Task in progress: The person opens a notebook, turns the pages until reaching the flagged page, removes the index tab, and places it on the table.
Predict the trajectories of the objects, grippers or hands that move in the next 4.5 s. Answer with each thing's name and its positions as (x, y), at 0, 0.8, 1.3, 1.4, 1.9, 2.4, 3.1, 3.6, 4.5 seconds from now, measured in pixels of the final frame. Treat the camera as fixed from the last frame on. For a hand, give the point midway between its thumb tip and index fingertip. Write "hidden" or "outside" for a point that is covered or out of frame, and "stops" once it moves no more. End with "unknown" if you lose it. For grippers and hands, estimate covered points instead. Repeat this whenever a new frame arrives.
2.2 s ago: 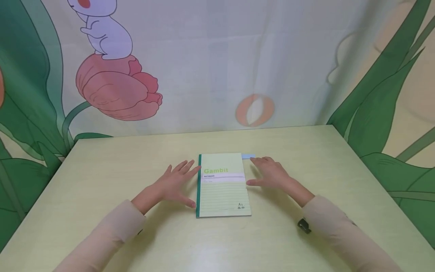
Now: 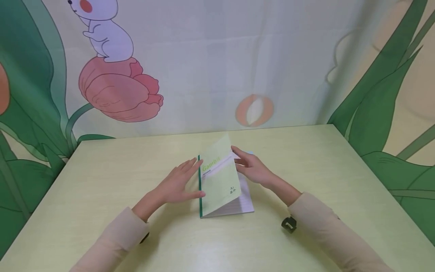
green-covered lined notebook: (222, 180) (217, 181) (216, 182) (215, 182) (211, 182) (205, 181) (201, 182) (199, 184) hidden
left hand: (205, 173) (195, 155) (193, 152) (193, 153) (186, 157) (174, 161) (162, 175) (160, 184) (162, 180)
right hand: (232, 154) (209, 158) (198, 170) (197, 171) (206, 172) (224, 169) (231, 176) (225, 179) unknown

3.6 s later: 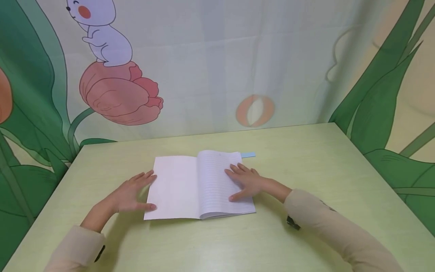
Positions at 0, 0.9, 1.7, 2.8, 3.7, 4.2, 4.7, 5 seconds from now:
left hand: (161, 186) (164, 182) (168, 179) (169, 183) (169, 189) (169, 195) stops

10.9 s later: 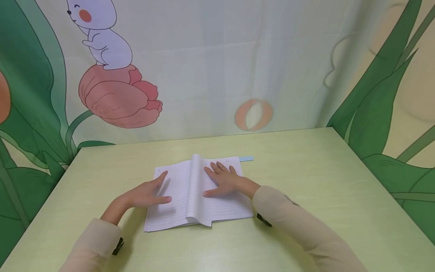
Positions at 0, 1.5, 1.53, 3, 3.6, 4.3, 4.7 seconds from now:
left hand: (173, 180) (179, 179) (178, 179) (166, 183) (170, 189) stops

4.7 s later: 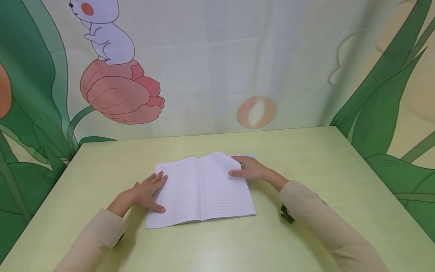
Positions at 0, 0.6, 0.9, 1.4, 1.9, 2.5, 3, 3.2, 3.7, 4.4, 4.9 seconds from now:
left hand: (171, 188) (172, 185) (173, 175) (174, 171) (168, 161) (168, 169) (167, 171) (166, 173) (170, 178) (170, 186) unknown
right hand: (228, 163) (228, 154) (226, 152) (212, 155) (200, 164) (196, 170) (215, 164) (223, 161) (232, 160) (235, 172) unknown

